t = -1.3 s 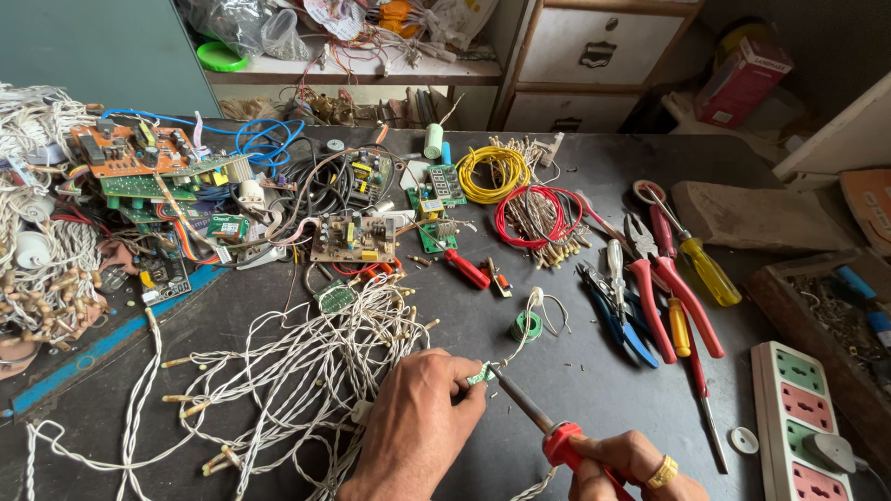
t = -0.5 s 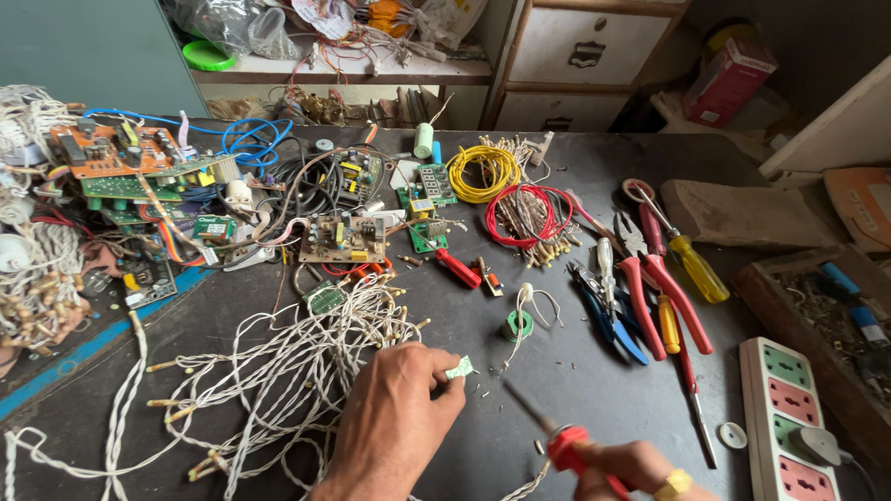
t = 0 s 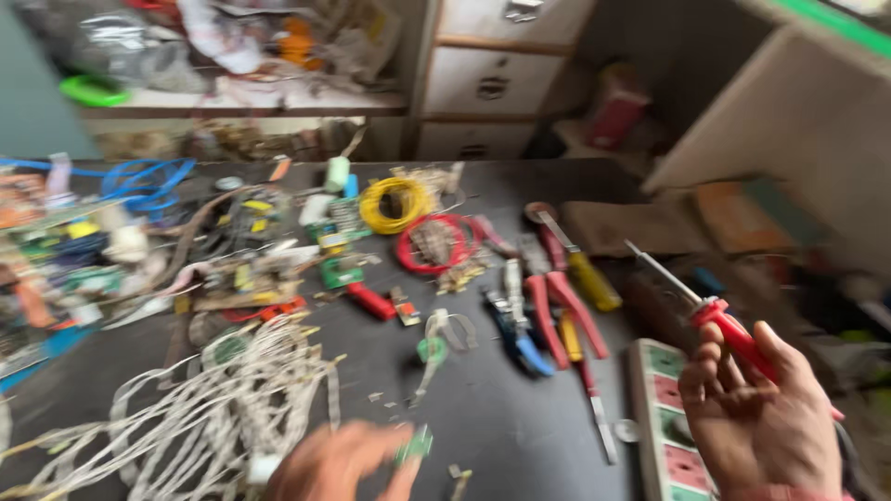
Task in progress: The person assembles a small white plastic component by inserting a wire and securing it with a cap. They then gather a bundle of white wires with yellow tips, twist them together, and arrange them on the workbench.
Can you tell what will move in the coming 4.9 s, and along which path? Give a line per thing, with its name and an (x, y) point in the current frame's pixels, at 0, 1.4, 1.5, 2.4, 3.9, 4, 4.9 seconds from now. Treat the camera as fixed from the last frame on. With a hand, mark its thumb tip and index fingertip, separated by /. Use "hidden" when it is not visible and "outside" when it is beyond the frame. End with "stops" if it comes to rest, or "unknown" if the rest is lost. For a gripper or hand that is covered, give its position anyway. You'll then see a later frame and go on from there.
red-handled soldering iron: (713, 315) (683, 306) stops
white plastic cylindrical housing: (262, 469) (262, 469) (262, 469) (303, 459) (373, 434) stops
white round cap with short lead wire: (437, 321) (437, 321) (437, 321) (437, 321) (491, 443) (490, 443) hidden
left hand: (399, 461)/(401, 431) (409, 463)/(405, 417) (415, 461)/(407, 424) (309, 482)/(313, 420) (388, 445)/(385, 396) (396, 446)/(389, 396) (390, 439)/(391, 414)
right hand: (769, 330)/(725, 326) (452, 426)/(439, 422) (454, 427)/(439, 426) (457, 372)/(443, 359) (432, 442)/(418, 416) (429, 445)/(419, 419) (424, 444)/(429, 431)

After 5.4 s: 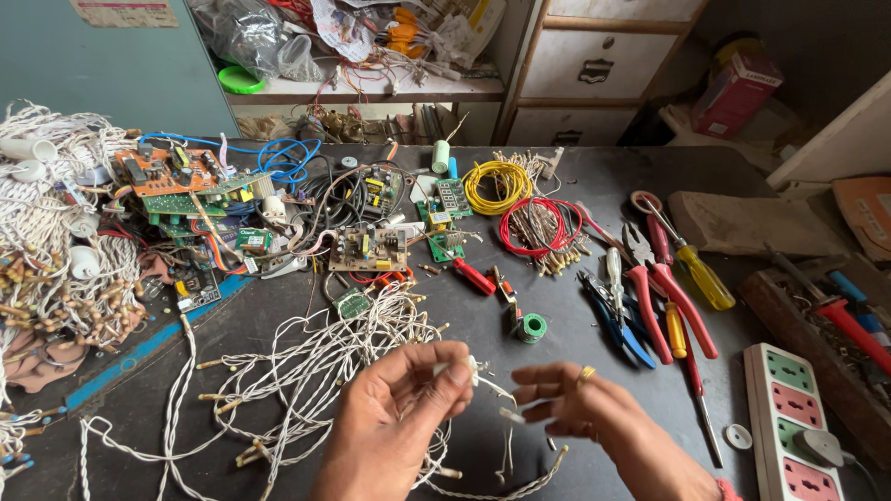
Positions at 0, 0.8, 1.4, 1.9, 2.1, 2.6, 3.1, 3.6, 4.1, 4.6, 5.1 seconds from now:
white plastic cylindrical housing: (462, 372) (455, 370) (463, 373) (468, 382) (450, 375) (437, 373) (446, 414) (464, 423) stops
white round cap with short lead wire: hidden (546, 358) (539, 351) (549, 357) (567, 353) (570, 350) (536, 368) (515, 386) (496, 383) stops
left hand: (463, 368)/(467, 359) (456, 370)/(453, 360) (462, 371)/(462, 365) (480, 375)/(471, 364) (459, 370)/(457, 365) (425, 359)/(445, 369) (521, 405)/(490, 378) (536, 405)/(515, 372) (506, 394)/(490, 347) (502, 399)/(489, 365) (503, 408)/(488, 360)
right hand: (559, 385)/(521, 370) (568, 367)/(532, 338) (555, 357)/(537, 343) (562, 370)/(534, 331) (575, 362)/(544, 335) (587, 344)/(561, 339) (554, 364)/(521, 353) (537, 377)/(538, 393) (575, 340)/(566, 362) (552, 367)/(563, 323) (528, 384)/(509, 376)

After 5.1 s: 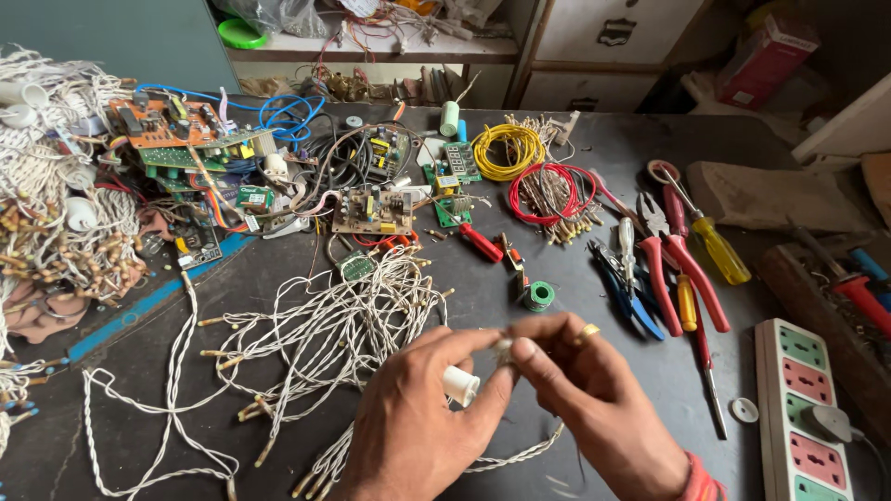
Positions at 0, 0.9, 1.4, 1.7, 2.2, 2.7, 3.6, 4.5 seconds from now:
white plastic cylindrical housing: (461, 385) (429, 356) (434, 342) (444, 349) (461, 360) (479, 346) hidden hidden
white round cap with short lead wire: (504, 349) (523, 338) (544, 324) (542, 313) (522, 348) (542, 330) (521, 353) (516, 351)
left hand: (507, 374)/(493, 327) (467, 320)/(474, 329) (473, 320)/(459, 338) (477, 324)/(462, 351) (496, 344)/(481, 358) (499, 351)/(502, 332) (496, 345)/(495, 340) (496, 343)/(501, 332)
right hand: (533, 352)/(514, 344) (548, 343)/(521, 324) (573, 331)/(549, 314) (562, 325)/(553, 318) (523, 374)/(536, 360) (540, 357)/(553, 342) (522, 383)/(537, 362) (534, 354)/(517, 326)

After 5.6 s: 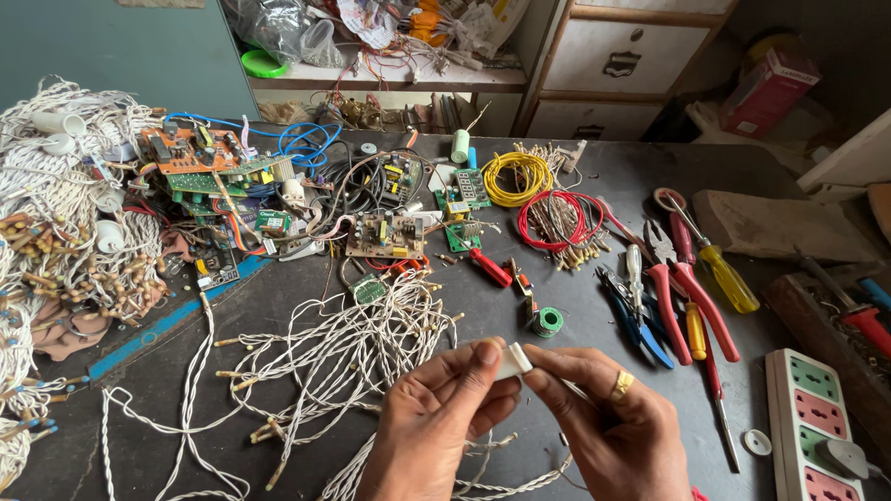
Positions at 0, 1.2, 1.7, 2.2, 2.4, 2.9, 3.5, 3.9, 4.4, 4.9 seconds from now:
white plastic cylindrical housing: (504, 363) (507, 357) (501, 360) (595, 344) (612, 325) stops
white round cap with short lead wire: (521, 358) (512, 345) (504, 348) (603, 333) (623, 321) stops
white twisted wires with yellow tips: (351, 355) (351, 355) (351, 355) (351, 355) (351, 355) (374, 358) (372, 356) (410, 352) (441, 360) (464, 367)
left hand: (489, 354)/(500, 357) (508, 369)/(514, 341) (499, 372)/(502, 345) (336, 313)/(328, 289) (262, 346)/(236, 317) (247, 379)/(204, 328) (217, 372)/(204, 357) (498, 395)/(496, 373) (453, 370)/(440, 335) (415, 323)/(440, 313)
right hand: (536, 385)/(531, 356) (517, 400)/(522, 340) (515, 400)/(520, 341) (584, 365)/(603, 319) (519, 414)/(512, 369) (594, 391)/(586, 361) (496, 411)/(497, 386) (515, 350)/(486, 336) (610, 295)/(555, 275) (588, 317)/(571, 312)

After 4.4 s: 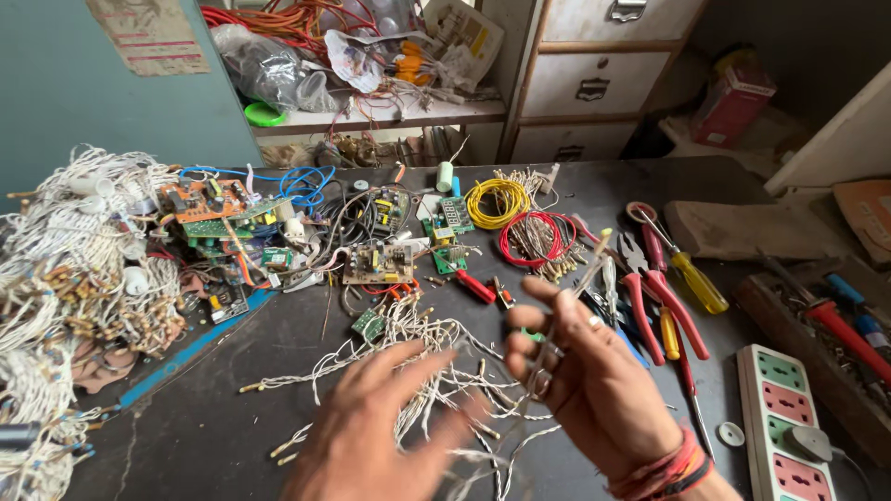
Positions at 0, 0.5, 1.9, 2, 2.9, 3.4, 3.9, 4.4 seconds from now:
white twisted wires with yellow tips: (425, 369) (444, 374) (445, 372) (428, 360) (417, 369) (387, 386) (410, 376) (419, 381)
left hand: (441, 380)/(430, 350) (404, 339)/(429, 330) (384, 332)/(440, 332) (350, 322)/(407, 293) unknown
right hand: (577, 302)/(530, 288) (565, 324)/(552, 321) (514, 366)/(517, 344) (492, 380)/(492, 359) (531, 400)/(509, 358) (499, 479)/(478, 460) (475, 415)/(458, 363) (444, 497)/(436, 478)

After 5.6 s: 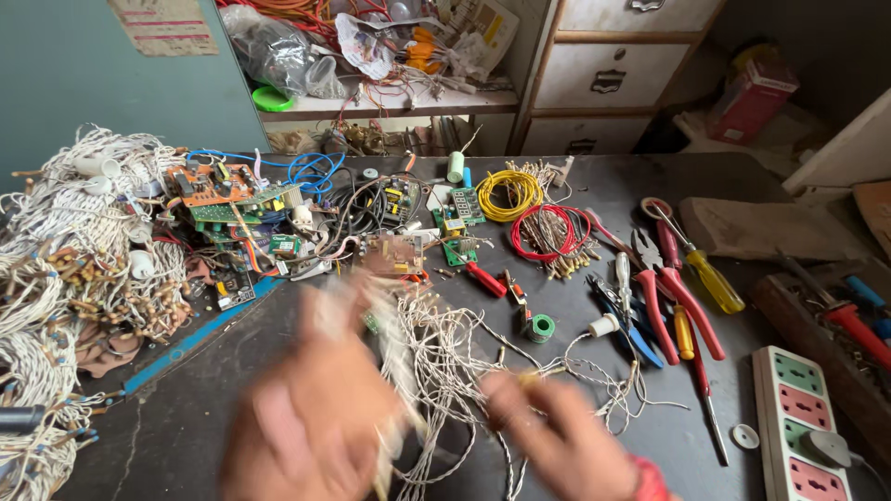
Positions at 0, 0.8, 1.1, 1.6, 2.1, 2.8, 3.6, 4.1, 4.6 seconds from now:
white twisted wires with yellow tips: (432, 369) (431, 374) (451, 367) (427, 372) (451, 385) (427, 378) (472, 412) (404, 393) (473, 426)
left hand: (306, 304)/(368, 290) (329, 312)/(363, 307) (421, 365)/(437, 346) (288, 296)/(340, 251) (438, 365)/(437, 346) (398, 316)/(413, 317) (438, 371)/(449, 410) (266, 292)/(310, 292) (444, 381)/(512, 449)
right hand: (506, 413)/(498, 393) (473, 447)/(460, 432) (478, 431)/(477, 415) (435, 464)/(442, 438) (501, 399)/(497, 379) (466, 438)/(470, 412) (524, 388)/(542, 365) (458, 471)/(469, 450) (558, 361)/(564, 359)

